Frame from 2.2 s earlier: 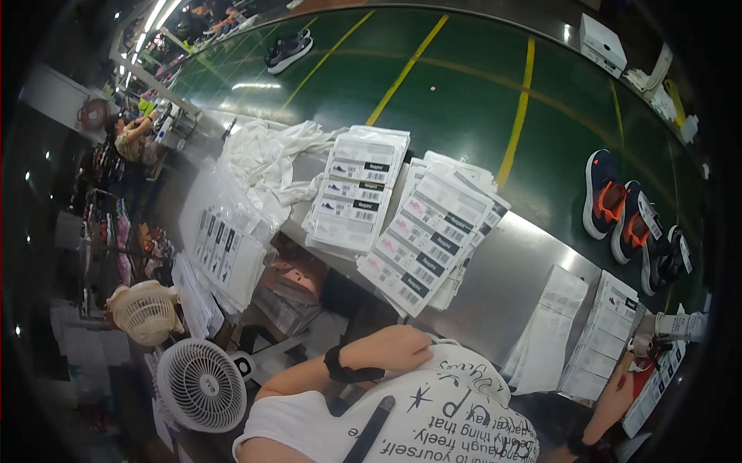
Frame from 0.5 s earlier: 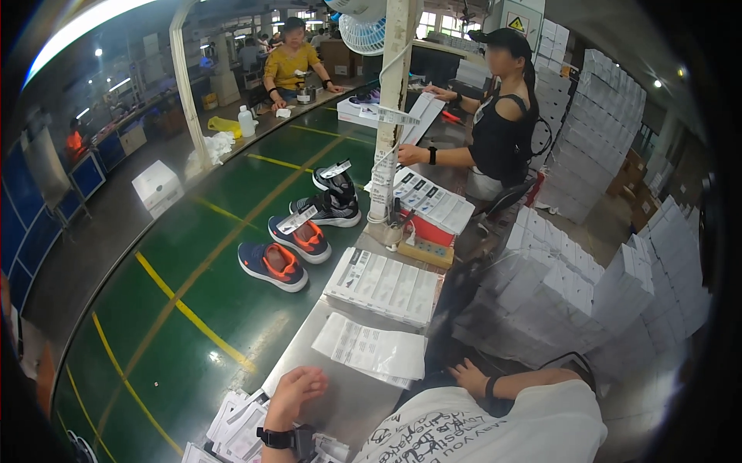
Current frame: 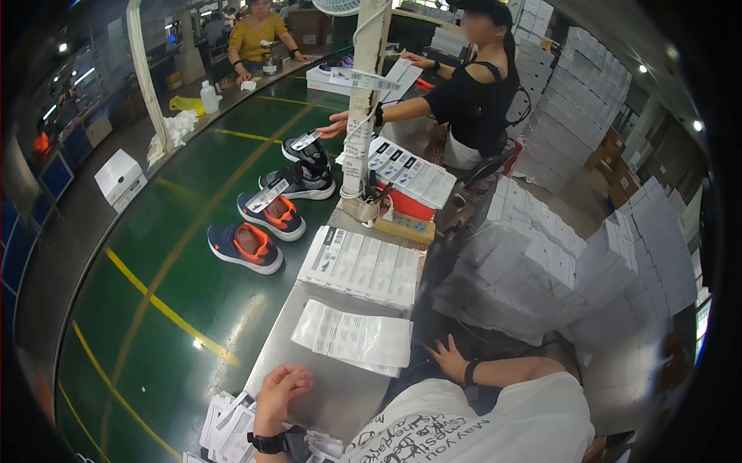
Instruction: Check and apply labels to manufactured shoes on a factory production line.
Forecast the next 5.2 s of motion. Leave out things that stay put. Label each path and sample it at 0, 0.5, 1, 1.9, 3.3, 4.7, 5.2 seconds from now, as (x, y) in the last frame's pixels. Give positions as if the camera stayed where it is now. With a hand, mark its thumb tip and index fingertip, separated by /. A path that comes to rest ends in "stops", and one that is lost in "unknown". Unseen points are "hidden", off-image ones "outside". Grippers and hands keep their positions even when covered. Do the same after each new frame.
white earbud case: hidden hidden hidden (419, 347) (349, 330) (376, 355) (373, 358)
left hand: (295, 372)/(302, 370) (297, 375)/(303, 373) (298, 375)/(305, 373) (408, 357)/(398, 340) (360, 338)/(341, 315) (377, 361)/(356, 335) (385, 385)/(390, 377)
right hand: (441, 367)/(431, 356) (432, 359)/(424, 349) (444, 364)/(433, 355) (433, 354)/(403, 342) (373, 236)/(369, 227) (382, 350)/(372, 342) (383, 356)/(363, 359)

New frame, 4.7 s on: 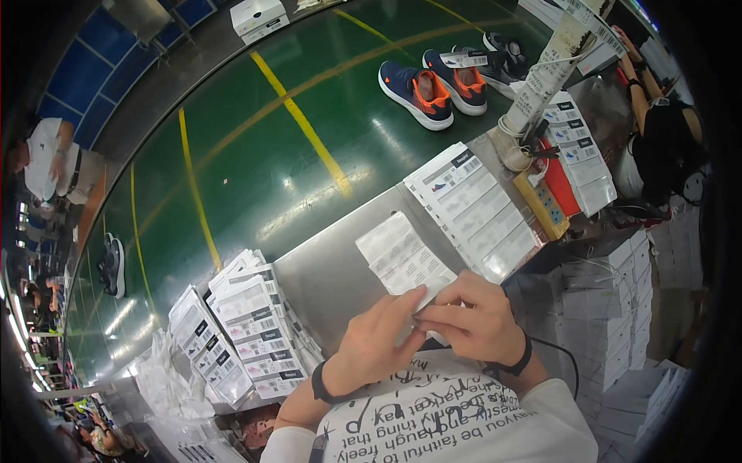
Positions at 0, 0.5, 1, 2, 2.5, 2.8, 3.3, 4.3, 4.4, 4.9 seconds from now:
white earbud case: (422, 325) (418, 323) (387, 350) hidden hidden hidden hidden hidden hidden hidden
left hand: (419, 327)/(420, 289) (405, 356)/(415, 356) (386, 372)/(373, 348) (281, 434)/(266, 438) (275, 417)/(268, 415) (279, 403)/(269, 405) (275, 435)/(276, 428) (366, 218)/(388, 215) (362, 216)/(382, 215) (362, 225)/(371, 225)
right hand: (431, 324)/(429, 311) (427, 330)/(407, 316) (399, 316)/(395, 351) (390, 287)/(385, 279) (392, 283)/(387, 270) (389, 289)/(384, 277) (394, 339)/(366, 332) (323, 154)/(319, 127) (331, 143)/(331, 129) (364, 156)/(357, 160)

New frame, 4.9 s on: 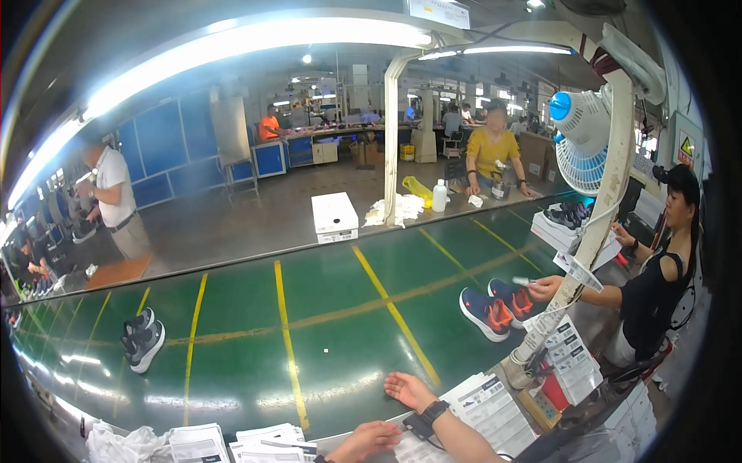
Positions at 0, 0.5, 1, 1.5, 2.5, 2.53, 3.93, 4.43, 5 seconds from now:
left hand: (390, 427)/(396, 428) (367, 410)/(390, 416) (366, 404)/(384, 410) (367, 403)/(385, 410) (365, 404)/(381, 411) (364, 404)/(380, 412) (358, 405)/(372, 409) stops
right hand: (397, 374)/(390, 376) (378, 378)/(374, 379) (377, 385)/(370, 387) (378, 384)/(370, 386) (376, 386)/(368, 387) (375, 386)/(367, 388) (368, 387)/(358, 388) stops

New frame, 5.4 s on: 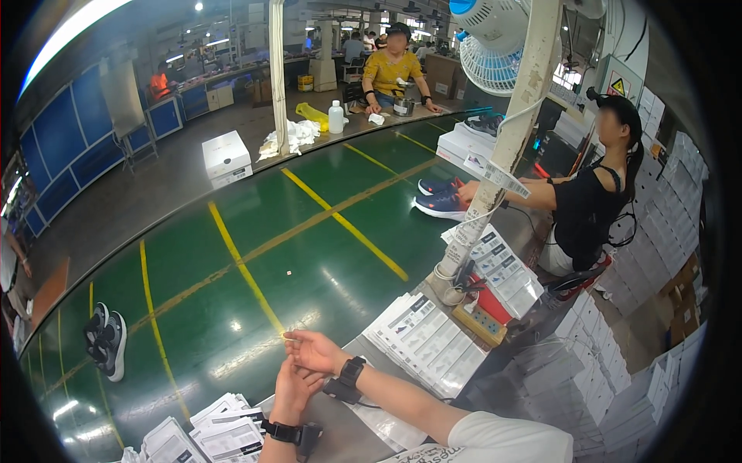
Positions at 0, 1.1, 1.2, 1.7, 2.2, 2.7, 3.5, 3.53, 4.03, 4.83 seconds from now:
left hand: (291, 355)/(307, 356) (284, 354)/(301, 355) (284, 354)/(301, 355) (284, 353)/(301, 355) (287, 355)/(303, 355) (325, 389)/(315, 370) unknown

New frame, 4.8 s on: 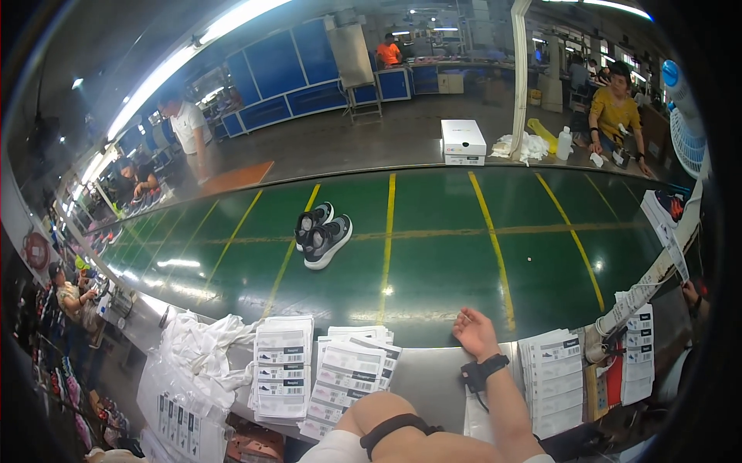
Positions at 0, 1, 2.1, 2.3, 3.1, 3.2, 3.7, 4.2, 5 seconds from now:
right hand: (472, 309)/(465, 310) (470, 311)/(463, 312) (450, 300)/(444, 303) (453, 304)/(447, 307) (462, 312)/(453, 311) (459, 311)/(451, 311) (465, 312)/(457, 312) (471, 309)/(464, 310) (472, 310)/(466, 311)

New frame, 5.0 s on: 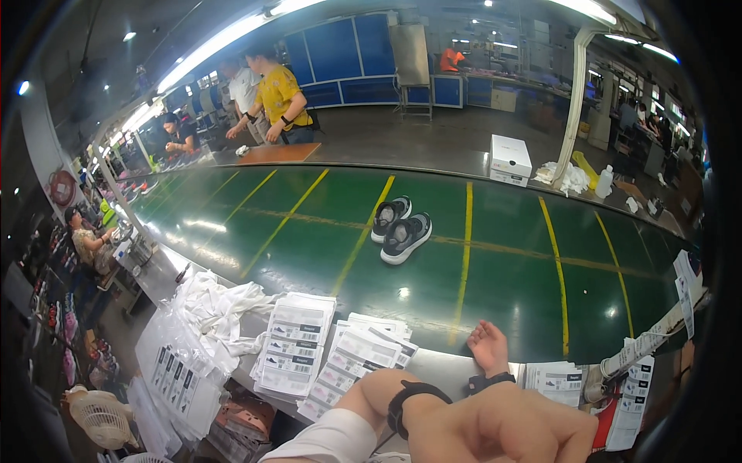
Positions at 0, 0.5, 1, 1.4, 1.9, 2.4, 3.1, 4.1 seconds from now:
left hand: outside outside (505, 354)/(506, 366) (467, 337)/(471, 342) (464, 342)/(468, 348) (460, 342)/(464, 347) (457, 342)/(460, 346) (455, 338)/(456, 343)

